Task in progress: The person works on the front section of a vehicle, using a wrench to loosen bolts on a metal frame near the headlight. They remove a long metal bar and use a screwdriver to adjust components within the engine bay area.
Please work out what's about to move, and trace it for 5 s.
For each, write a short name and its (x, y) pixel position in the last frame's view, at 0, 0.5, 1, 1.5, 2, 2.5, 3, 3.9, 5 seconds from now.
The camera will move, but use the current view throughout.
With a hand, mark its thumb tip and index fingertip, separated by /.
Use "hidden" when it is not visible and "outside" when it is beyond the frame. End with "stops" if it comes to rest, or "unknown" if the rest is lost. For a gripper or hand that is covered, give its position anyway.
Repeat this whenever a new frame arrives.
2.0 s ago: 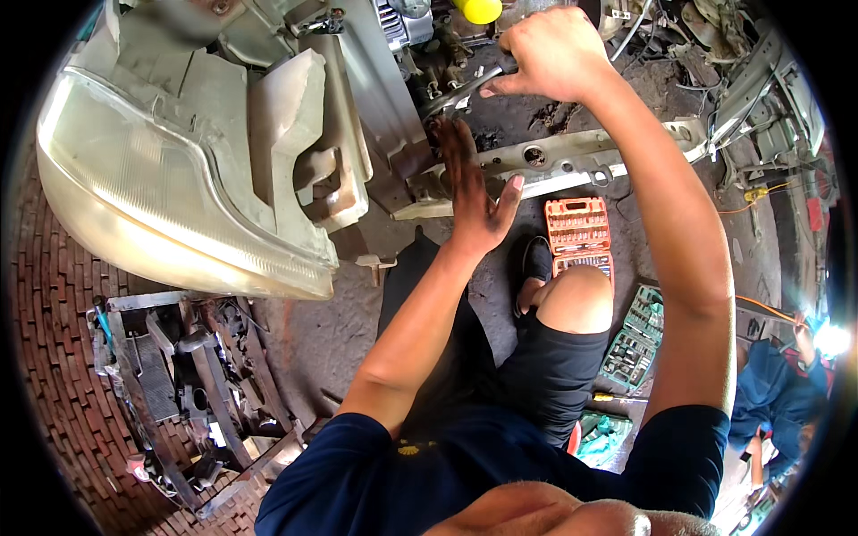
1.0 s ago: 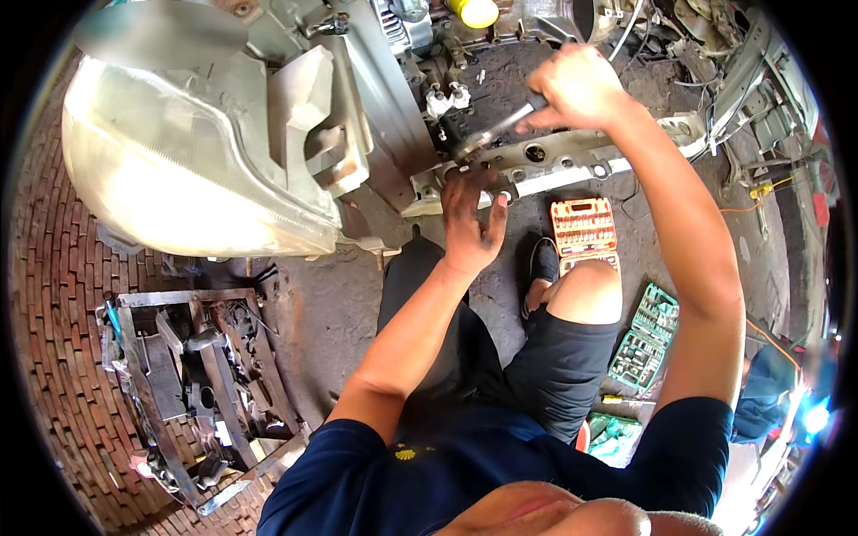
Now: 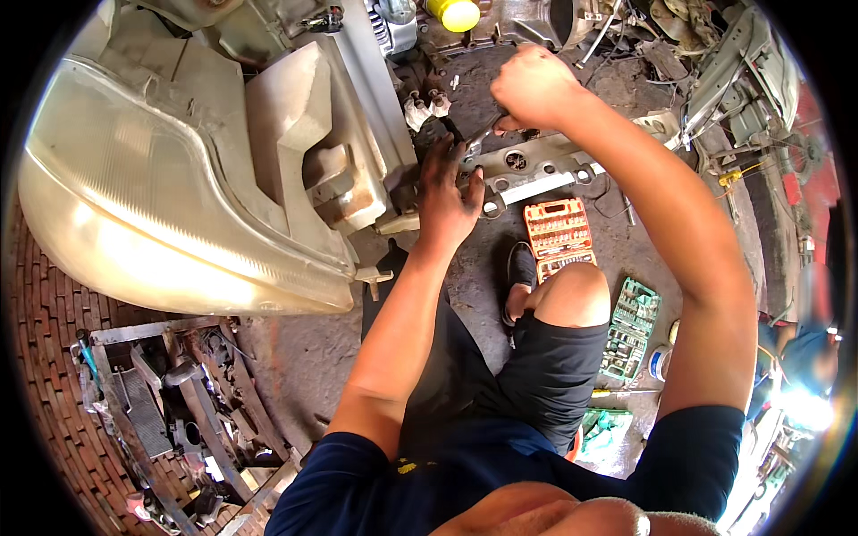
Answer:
chrome ratchet wrench with black grip: (485, 133) (479, 138) (476, 135) (462, 139) (477, 133) (459, 127) (500, 137) (516, 130) (505, 82)
left hand: (477, 170)/(462, 144) (477, 166)/(453, 136) (462, 157)/(456, 140) (454, 157)/(451, 140) (448, 155)/(446, 132) (443, 152)/(438, 131) (476, 163)/(470, 149) (491, 159)/(481, 137) (473, 112)/(462, 101)
right hand: (513, 132)/(527, 100) (505, 136)/(517, 99) (500, 134)/(506, 94) (499, 127)/(494, 92) (516, 136)/(529, 109) (494, 125)/(498, 97) (527, 132)/(544, 103) (546, 132)/(571, 99) (534, 92)/(559, 52)

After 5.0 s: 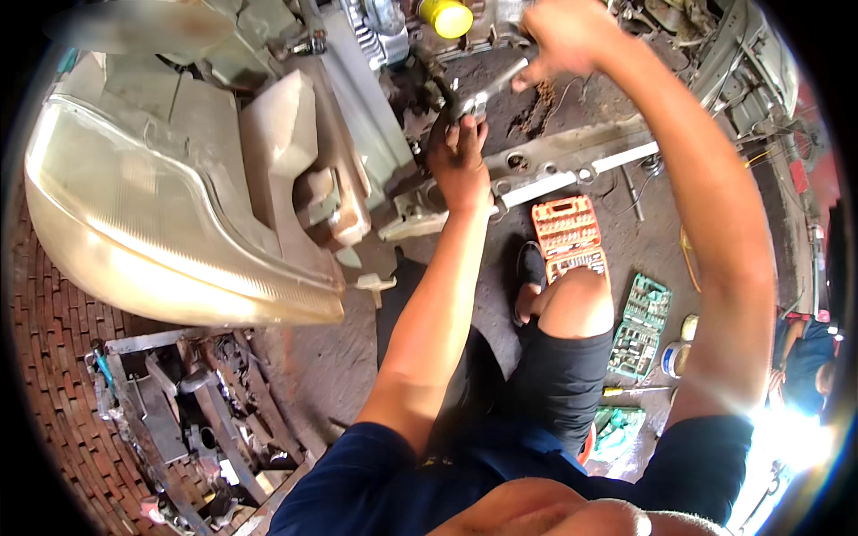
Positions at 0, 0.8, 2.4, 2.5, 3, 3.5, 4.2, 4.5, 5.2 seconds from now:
chrome ratchet wrench with black grip: (497, 84) (481, 72) (476, 87) (480, 87) (512, 94) (510, 99) (464, 109) (459, 108) (461, 103)
left hand: (467, 117)/(457, 106) (440, 106)/(474, 85) (442, 88)/(454, 87) (442, 88)/(455, 87) (447, 86)/(461, 92) (447, 87)/(460, 96) (423, 124)/(445, 123) (419, 119)/(446, 117) (424, 110)/(449, 116)
right hand: (526, 92)/(550, 49) (517, 64)/(534, 22) (502, 69)/(515, 28) (508, 73)/(521, 31) (526, 101)/(558, 66) (527, 104)/(558, 74) (486, 112)/(515, 75) stops

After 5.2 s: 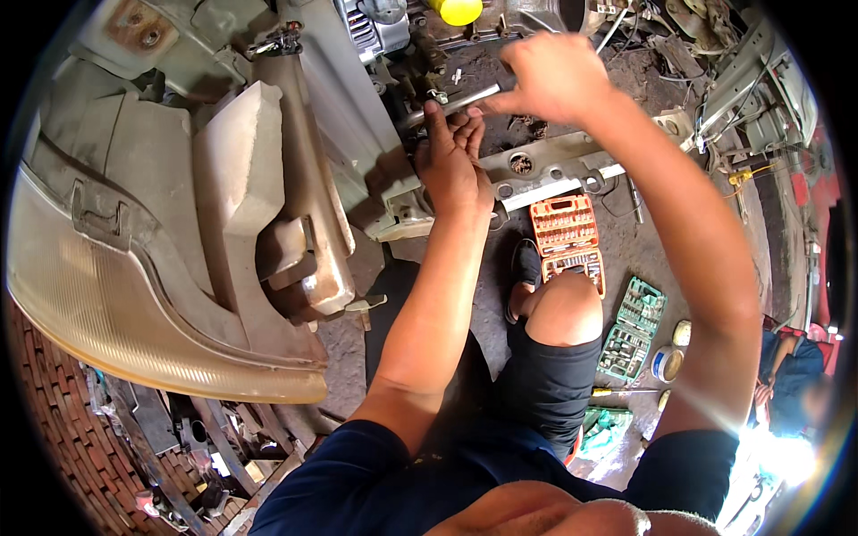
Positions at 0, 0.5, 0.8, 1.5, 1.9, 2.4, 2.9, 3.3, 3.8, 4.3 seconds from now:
chrome ratchet wrench with black grip: (465, 100) (423, 98) (457, 93) (456, 102) (464, 137) (464, 146) (455, 144) (451, 143) (461, 136) (454, 152)
left hand: (424, 106)/(451, 113) (404, 106)/(440, 103) (415, 106)/(439, 105) (425, 111)/(449, 125) (438, 140)/(469, 140) (445, 142)/(469, 134) (439, 135)/(464, 133) (440, 130)/(453, 136) (453, 122)/(462, 121) (465, 133)/(476, 128)
right hand: (490, 107)/(525, 73) (462, 60)/(463, 35) (497, 95)/(519, 58) (501, 104)/(524, 71) (499, 132)/(513, 93) (483, 149)/(494, 119) (474, 118)/(477, 116) (462, 121)/(469, 118) (480, 139)/(487, 119) (493, 146)/(506, 125)

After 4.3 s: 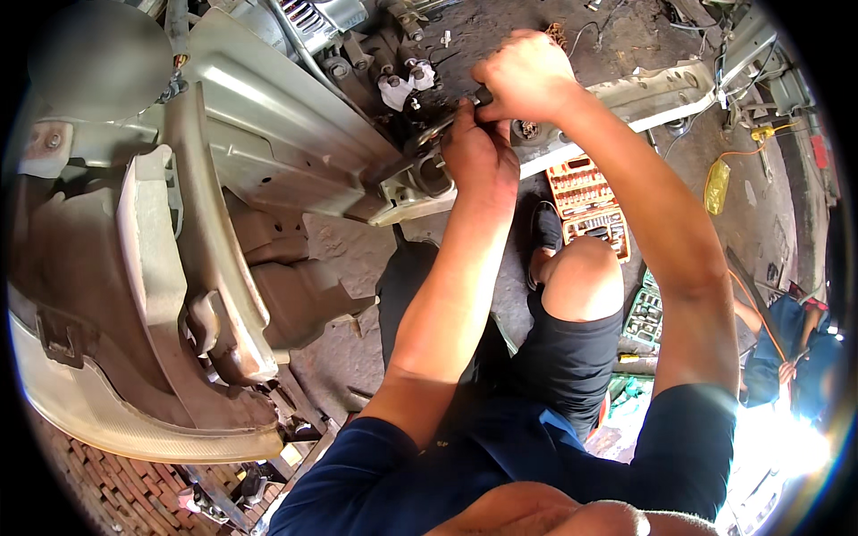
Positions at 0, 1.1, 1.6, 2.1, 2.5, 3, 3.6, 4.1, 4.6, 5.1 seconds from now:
chrome ratchet wrench with black grip: (449, 121) (493, 91) (510, 94) (523, 96) (530, 94) (500, 91) (493, 84) (495, 86) (510, 64) (483, 39)
left hand: (460, 99)/(471, 92) (478, 88)/(503, 91) (443, 85)/(462, 90) (511, 90)/(535, 91) (510, 86)/(533, 85) (488, 85)/(506, 82) (479, 73)/(489, 78) (474, 77)/(498, 77) (437, 76)/(478, 95) (410, 66)/(459, 87)
right hand: (492, 111)/(504, 86) (516, 93)/(534, 57) (455, 88)/(460, 68) (531, 111)/(559, 79) (533, 109)/(554, 79) (518, 71)/(524, 45) (513, 70)/(522, 55) (519, 73)/(529, 52) (555, 75)/(605, 41) (528, 46)/outside

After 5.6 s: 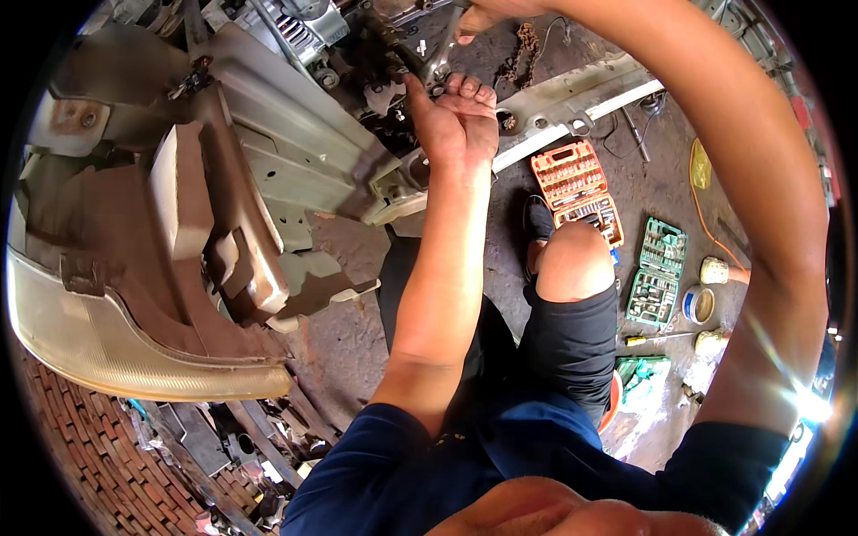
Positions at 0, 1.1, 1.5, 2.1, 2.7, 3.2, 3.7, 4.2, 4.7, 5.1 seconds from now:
chrome ratchet wrench with black grip: (444, 47) (440, 51) (435, 57) (434, 47) (455, 59) (660, 239) (644, 360) (611, 376) (585, 387) (617, 352)
left hand: (399, 76)/(448, 90) (376, 61)/(426, 61) (389, 54)/(400, 80) (392, 50)/(402, 78) (413, 57)/(419, 84) (595, 147)/(612, 141) (528, 134)/(538, 126) (528, 168)/(525, 169) (514, 192)/(510, 186) (451, 230)/(456, 215)
right hand: (482, 25)/outside (466, 41)/(460, 4) (458, 57)/(470, 19) (459, 57)/(468, 22) (486, 65)/(499, 28) (645, 285)/(653, 281) (626, 376)/(624, 385) (575, 408)/(580, 407) (586, 393)/(591, 400) (617, 362)/(625, 366)

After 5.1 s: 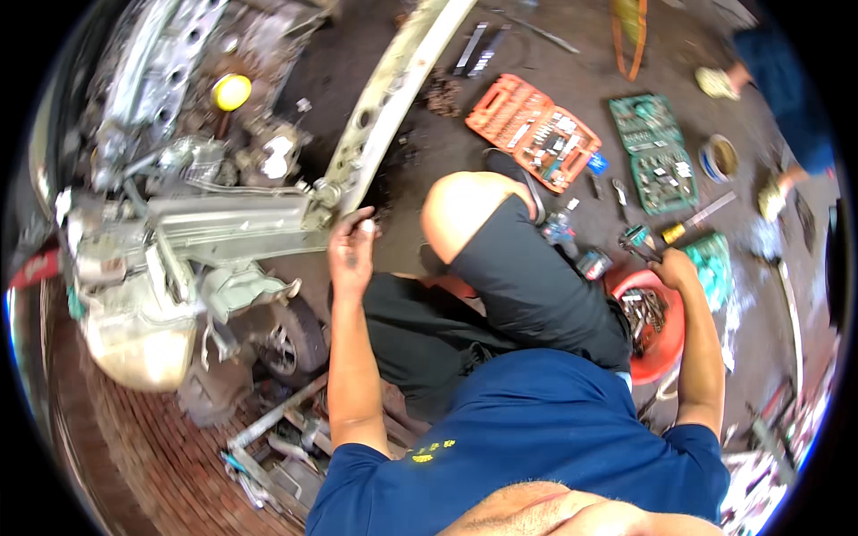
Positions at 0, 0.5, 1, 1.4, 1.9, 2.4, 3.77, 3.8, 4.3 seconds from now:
chrome ratchet wrench with black grip: (646, 255) (615, 170) (587, 117) hidden hidden hidden hidden hidden hidden
left hand: (369, 223)/(370, 209) (355, 302)/(348, 290) (364, 240)/(349, 221) (348, 235)/(331, 218) (365, 151)/(349, 131) (378, 115)/(364, 115) (386, 139)/(364, 129) stops
right hand: (650, 265)/(664, 265) (610, 167)/(622, 173) (563, 142)/(570, 121) (394, 15)/(397, 7) (389, 34)/(399, 22) (381, 38)/(396, 31) stops

